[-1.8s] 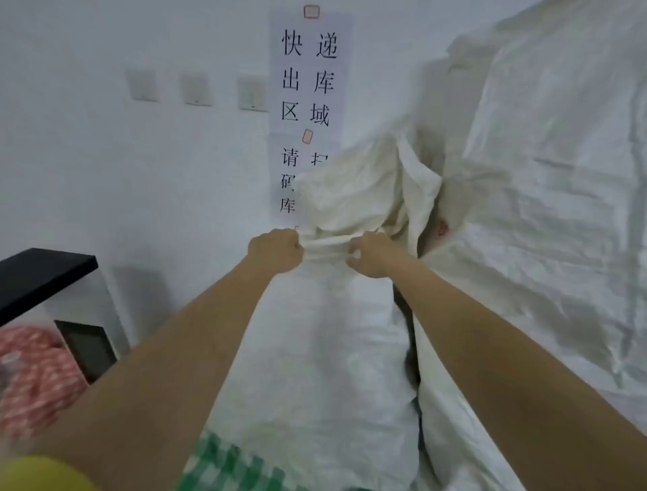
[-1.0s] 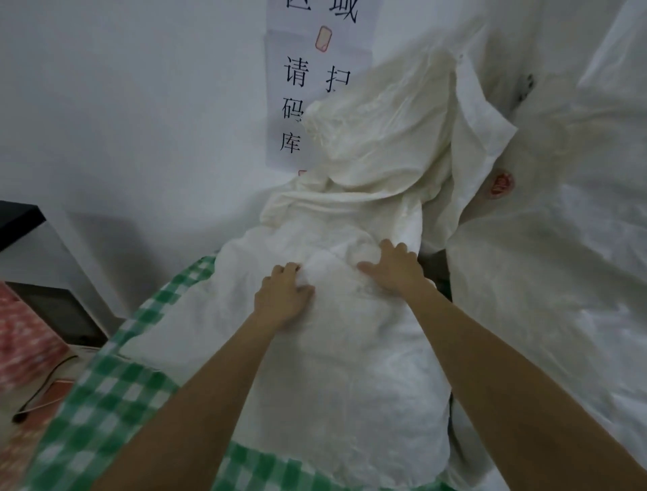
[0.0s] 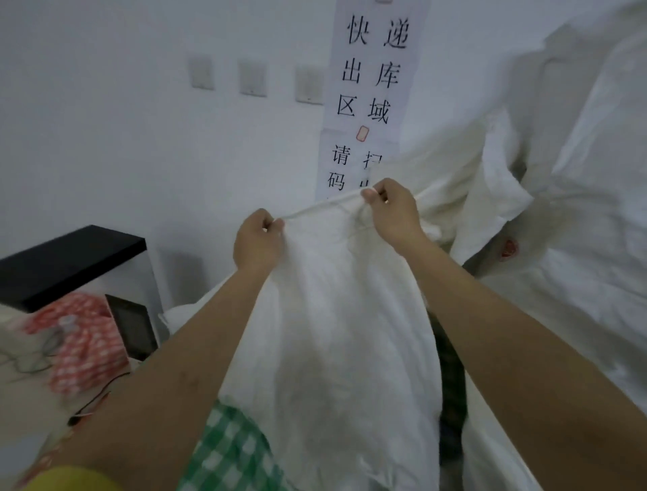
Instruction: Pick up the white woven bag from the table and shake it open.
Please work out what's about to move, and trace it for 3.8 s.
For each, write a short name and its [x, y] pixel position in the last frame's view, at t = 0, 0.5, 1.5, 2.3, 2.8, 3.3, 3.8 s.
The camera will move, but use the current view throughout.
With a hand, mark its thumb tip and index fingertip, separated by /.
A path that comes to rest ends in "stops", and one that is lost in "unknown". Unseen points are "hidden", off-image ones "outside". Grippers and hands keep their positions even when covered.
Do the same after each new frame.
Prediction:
white woven bag: [349, 309] [266, 320] [236, 371] [246, 365] [232, 285] [274, 254] [284, 320]
left hand: [275, 218]/[273, 230] [260, 204]/[255, 214] [173, 324]/[156, 299] [168, 296]/[173, 300] [201, 146]/[206, 149] [331, 157]/[339, 156] [336, 265]/[342, 272]
right hand: [367, 188]/[371, 199] [347, 227]/[352, 242] [259, 297]/[265, 306] [221, 329]/[241, 302] [244, 167]/[231, 170] [336, 200]/[348, 212] [340, 267]/[347, 257]

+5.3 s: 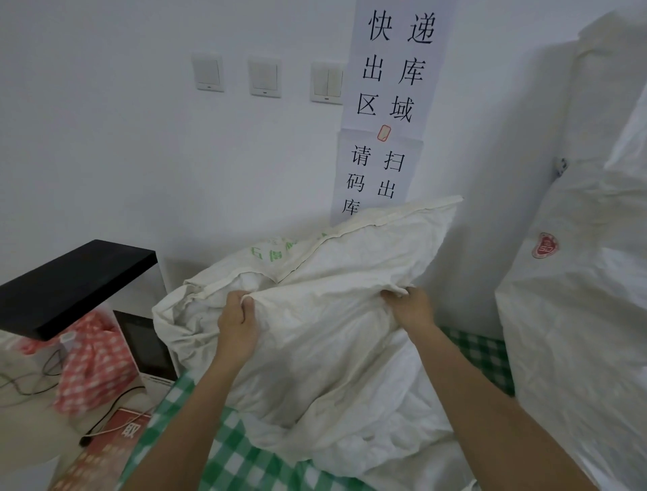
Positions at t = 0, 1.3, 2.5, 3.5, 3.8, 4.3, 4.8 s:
white woven bag: [323, 339] [358, 200] [374, 334] [370, 327] [375, 332] [369, 333] [375, 314]
left hand: [248, 294]/[250, 299] outside [334, 257]/[337, 256] [319, 290]/[301, 294] [313, 302]/[301, 294] [299, 305]/[279, 296] [305, 205]/[307, 208]
right hand: [383, 287]/[387, 298] [459, 80]/[458, 61] [360, 285]/[377, 226] [396, 281]/[430, 243] [425, 314]/[438, 279] [434, 312]/[447, 301] [433, 208]/[426, 205]

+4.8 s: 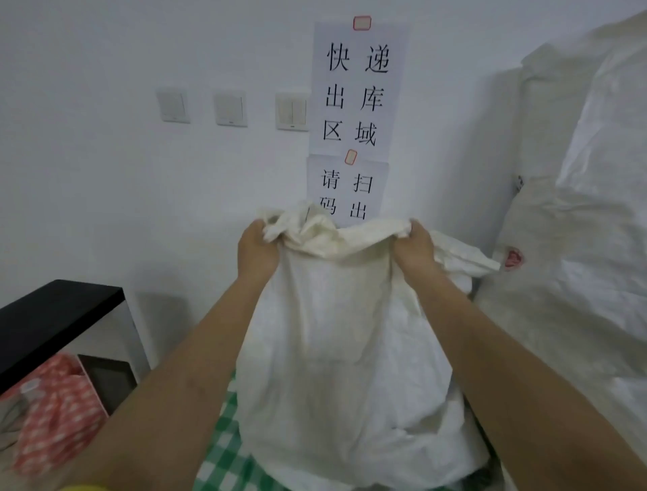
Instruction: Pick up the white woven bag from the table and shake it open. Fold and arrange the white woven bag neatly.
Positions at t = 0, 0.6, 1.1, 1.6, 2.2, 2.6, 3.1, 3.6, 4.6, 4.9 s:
white woven bag: [349, 344] [347, 342] [345, 355] [339, 352] [341, 327] [345, 316] [342, 336] [345, 307] [347, 301] [344, 314]
left hand: [270, 236]/[273, 238] [311, 255]/[301, 247] [274, 276]/[257, 267] [282, 311]/[257, 299] [273, 266]/[266, 266] [294, 233]/[289, 229] [293, 229]/[289, 223] [281, 201]/[283, 200] [264, 208]/[252, 219] [267, 222]/[259, 230]
right hand: [399, 232]/[392, 229] [372, 277]/[372, 267] [373, 327]/[432, 290] [375, 318]/[412, 303] [385, 261]/[382, 259] [387, 245]/[381, 235] [380, 245]/[375, 240] [396, 221]/[400, 224] [406, 203]/[422, 175] [404, 232]/[413, 254]

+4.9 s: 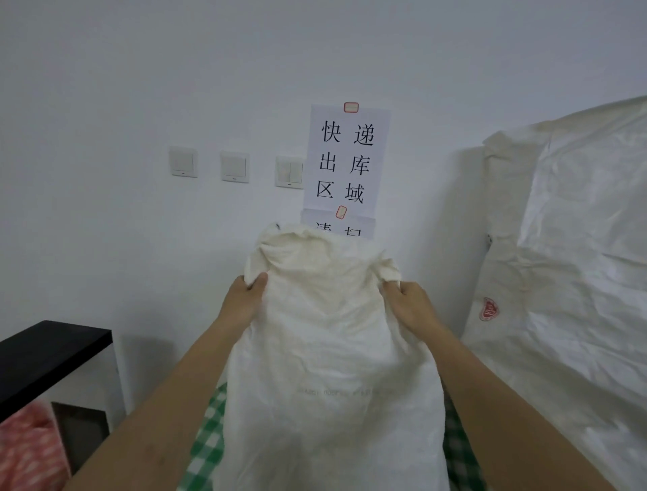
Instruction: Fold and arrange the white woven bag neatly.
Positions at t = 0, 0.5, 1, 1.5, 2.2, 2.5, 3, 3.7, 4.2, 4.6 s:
white woven bag: [332, 359] [330, 397] [332, 414] [333, 428] [331, 406] [330, 395] [325, 370] [339, 365] [343, 381] [344, 383]
left hand: [263, 270]/[256, 278] [262, 299]/[239, 301] [268, 330]/[256, 316] [288, 366]/[275, 353] [285, 331]/[278, 340] [297, 307]/[297, 313] [287, 278]/[286, 278] [309, 246]/[308, 242] [305, 265]/[301, 270] [304, 287]/[293, 282]
right hand: [387, 282]/[395, 303] [382, 315]/[398, 316] [368, 363]/[387, 329] [379, 358]/[419, 348] [370, 343]/[376, 347] [360, 329]/[363, 338] [371, 311]/[372, 306] [377, 297]/[378, 292] [377, 310]/[392, 313] [397, 304]/[405, 317]

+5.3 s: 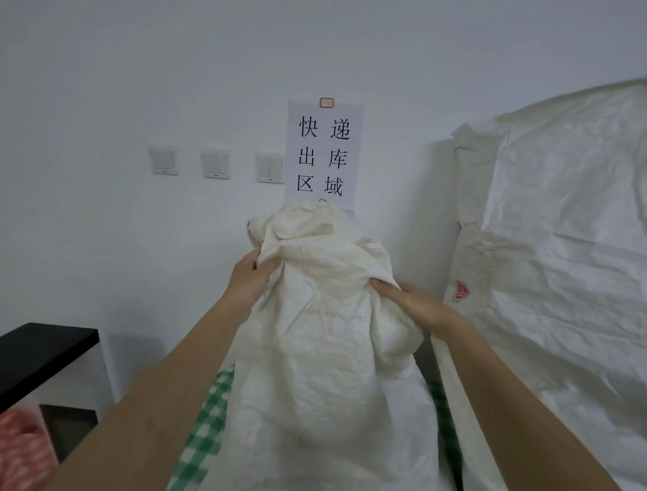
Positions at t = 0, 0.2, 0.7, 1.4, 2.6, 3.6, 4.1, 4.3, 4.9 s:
white woven bag: [329, 354] [327, 364] [319, 390] [320, 396] [313, 368] [314, 308] [314, 263] [314, 259] [302, 282]
left hand: [277, 254]/[278, 253] [283, 277]/[288, 271] [299, 318]/[306, 297] [281, 307]/[261, 290] [286, 276]/[282, 271] [275, 182]/[273, 167] [266, 124]/[261, 105] [262, 121]/[256, 107] [244, 153]/[225, 156]
right hand: [372, 280]/[371, 295] [389, 275]/[417, 278] [341, 315]/[345, 331] [339, 314]/[348, 329] [351, 293]/[347, 277] [367, 223]/[357, 198] [368, 157]/[361, 134] [373, 158]/[361, 141] [343, 187]/[355, 180]

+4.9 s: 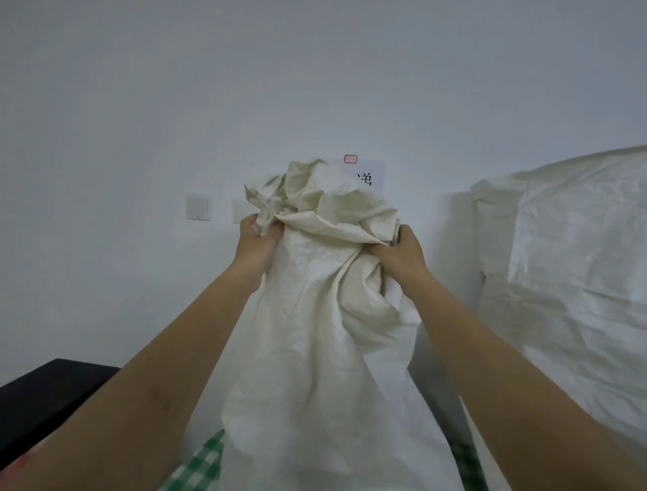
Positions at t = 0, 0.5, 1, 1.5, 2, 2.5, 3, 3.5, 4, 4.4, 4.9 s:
white woven bag: [332, 334] [343, 381] [339, 416] [333, 422] [338, 435] [336, 454] [337, 453] [345, 427] [349, 422] [347, 428] [354, 425]
left hand: [283, 212]/[264, 212] [310, 294]/[296, 286] [314, 344]/[309, 362] [301, 342]/[290, 331] [316, 408]/[294, 365] [305, 427]/[293, 397] [288, 424]/[282, 415] [304, 353]/[303, 370] [301, 323]/[302, 331] [307, 319]/[307, 327] [313, 322]/[315, 330]
right hand: [372, 242]/[383, 236] [373, 308]/[417, 288] [340, 375]/[375, 320] [360, 371]/[357, 341] [363, 421]/[407, 374] [375, 457]/[400, 420] [401, 437]/[401, 437] [392, 400]/[390, 399] [399, 369]/[398, 372] [400, 372]/[402, 368] [411, 380]/[411, 380]

